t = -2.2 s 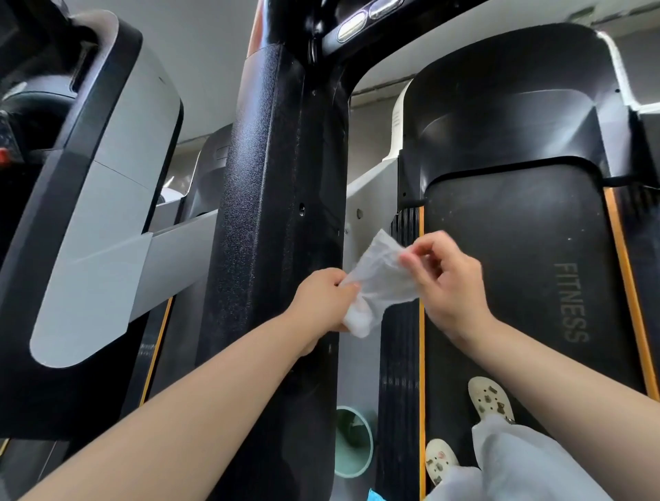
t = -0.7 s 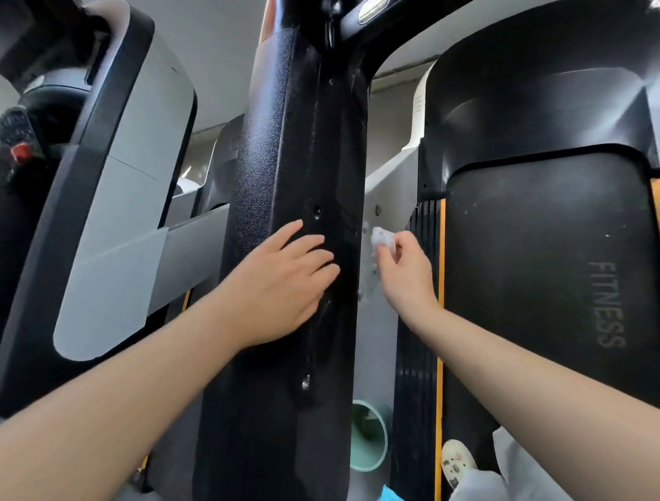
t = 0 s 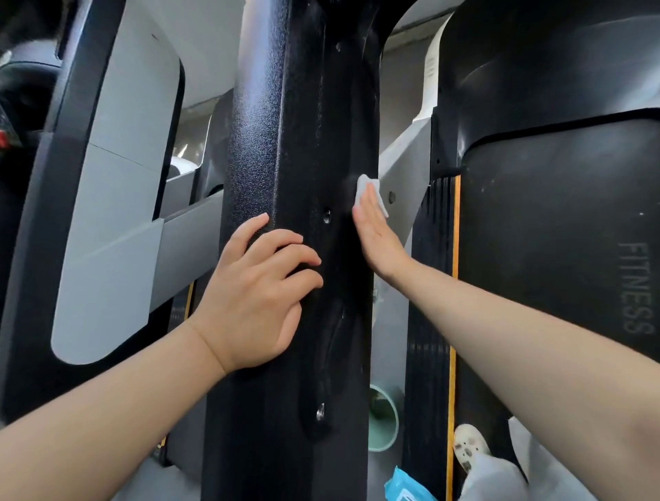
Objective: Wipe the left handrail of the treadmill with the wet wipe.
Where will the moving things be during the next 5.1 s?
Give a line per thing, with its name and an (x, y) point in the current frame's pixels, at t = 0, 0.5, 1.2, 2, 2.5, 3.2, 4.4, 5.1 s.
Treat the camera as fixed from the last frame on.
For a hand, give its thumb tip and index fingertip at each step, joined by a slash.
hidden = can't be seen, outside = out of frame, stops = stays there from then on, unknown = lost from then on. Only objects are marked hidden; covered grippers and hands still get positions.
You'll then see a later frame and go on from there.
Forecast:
white wet wipe: (369, 192) (360, 132) (354, 58) (373, 77) (377, 97) (378, 152) (377, 198) (341, 158)
left hand: (289, 285)/(310, 281) (306, 157)/(313, 153) (307, 130)/(315, 137) (307, 133)/(316, 142) (305, 131)/(315, 146) (305, 127)/(313, 146) (307, 120)/(311, 142) (311, 123)/(313, 136)
right hand: (352, 197)/(352, 179) (349, 130)/(362, 108) (346, 66)/(340, 39) (365, 82)/(360, 58) (373, 86)/(359, 93) (376, 146)/(383, 141) (367, 197)/(374, 185) (335, 199)/(335, 152)

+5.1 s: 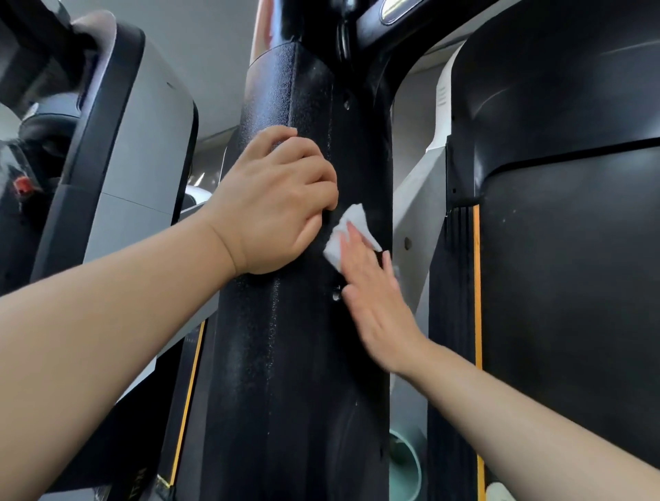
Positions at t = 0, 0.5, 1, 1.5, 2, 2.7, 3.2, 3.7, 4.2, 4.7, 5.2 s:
white wet wipe: (351, 233) (370, 252) (383, 306) (374, 354) (376, 314) (369, 467) outside outside outside outside outside
left hand: (316, 199)/(320, 206) (299, 361)/(314, 324) (279, 351)/(307, 330) (280, 351)/(307, 332) (280, 354)/(307, 332) (282, 351)/(304, 325) (266, 460)/(281, 394) outside outside outside outside
right hand: (344, 281)/(344, 225) (360, 278)/(363, 236) (367, 329)/(383, 290) (363, 419)/(367, 345) (350, 359)/(365, 302) outside/(369, 458) outside outside outside outside outside

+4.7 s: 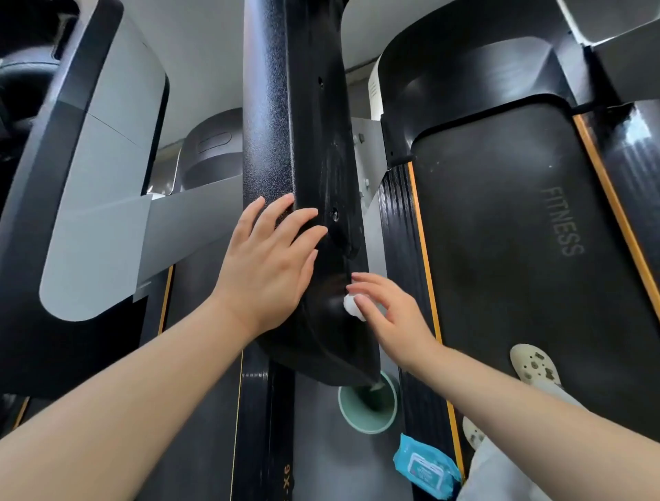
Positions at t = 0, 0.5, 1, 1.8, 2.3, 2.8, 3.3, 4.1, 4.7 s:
white wet wipe: (354, 306) (343, 264) (366, 272) (353, 329) (377, 356) (383, 370) (374, 289) (374, 284) (355, 283)
right hand: (357, 294)/(342, 288) (327, 279)/(343, 245) (349, 271)/(356, 263) (335, 367)/(343, 316) (361, 362)/(369, 333) (381, 361)/(375, 363) (365, 291)/(365, 274) (358, 277)/(358, 276) (344, 303)/(354, 264)

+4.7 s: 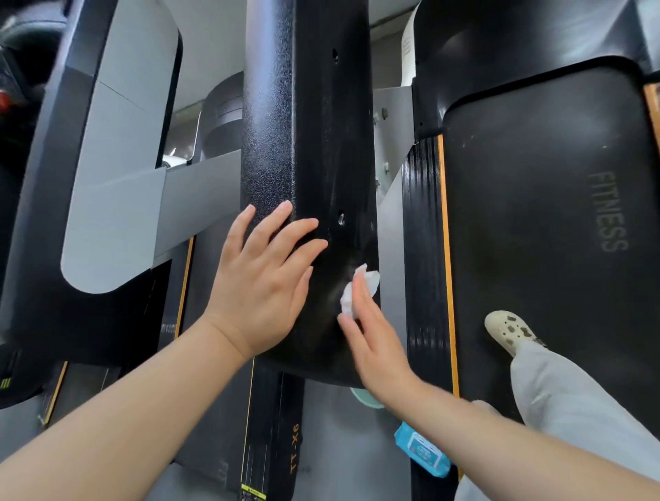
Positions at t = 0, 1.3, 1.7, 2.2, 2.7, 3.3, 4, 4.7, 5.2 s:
white wet wipe: (359, 290) (332, 169) (363, 129) (345, 210) (354, 128) (327, 181) (325, 169) (329, 182) (326, 92)
right hand: (346, 312)/(360, 270) (331, 213)/(326, 169) (357, 138)/(348, 139) (337, 220)/(345, 188) (357, 131)/(344, 142) (331, 188)/(319, 168) (343, 177)/(327, 145) (335, 189)/(320, 177) (330, 93)/(317, 81)

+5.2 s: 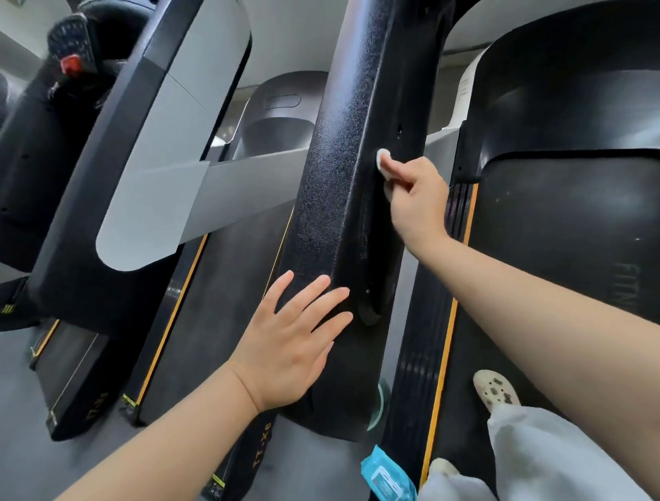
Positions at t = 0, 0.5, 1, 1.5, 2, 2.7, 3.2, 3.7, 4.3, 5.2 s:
white wet wipe: (384, 165) (355, 349) (359, 391) (350, 339) (351, 373) (317, 436) (281, 393) (280, 403) (287, 393) (335, 400)
left hand: (326, 326)/(344, 304) (328, 328)/(335, 296) (298, 421)/(292, 378) (292, 425)/(293, 383) (287, 425)/(293, 387) (260, 434)/(271, 386) (287, 442)/(257, 392) (302, 456)/(266, 410) (302, 449)/(277, 407) (320, 458)/(302, 410)
right hand: (387, 168)/(377, 153) (353, 355)/(348, 334) (361, 386)/(362, 365) (359, 352)/(356, 324) (357, 380)/(356, 355) (327, 444)/(305, 423) (280, 434)/(285, 397) (299, 455)/(308, 395) (308, 439)/(293, 390) (374, 441)/(330, 412)

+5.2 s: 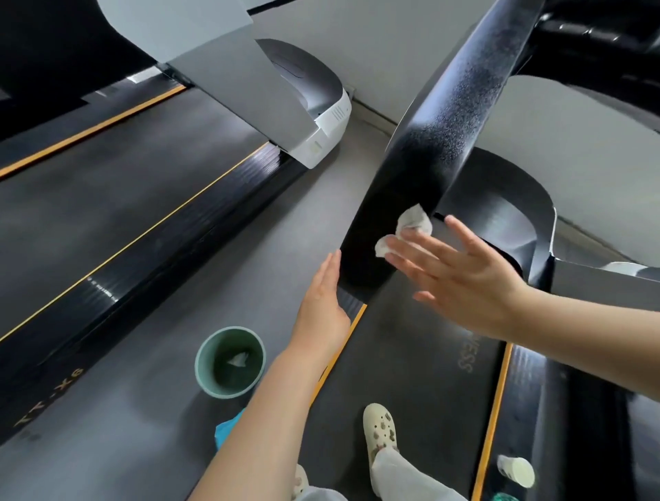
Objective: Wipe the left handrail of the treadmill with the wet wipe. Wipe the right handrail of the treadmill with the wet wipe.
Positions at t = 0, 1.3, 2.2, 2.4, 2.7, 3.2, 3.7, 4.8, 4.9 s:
white wet wipe: (406, 228) (398, 194) (485, 19) (455, 54) (449, 68) (412, 99) (396, 118) (373, 155) (360, 175)
left hand: (328, 303)/(336, 245) (334, 213)/(371, 144) (411, 83)/(411, 83) (401, 86)/(410, 67) (425, 85)/(432, 51) (392, 135)/(434, 81) (393, 139)/(397, 124) (350, 160)/(377, 161) (340, 182)/(368, 173)
right hand: (421, 281)/(397, 237) (422, 253)/(396, 216) (490, 33)/(445, 42) (470, 87)/(427, 69) (483, 75)/(440, 72) (491, 68)/(441, 79) (468, 84)/(435, 90) (432, 119)/(394, 112) (433, 125)/(394, 117)

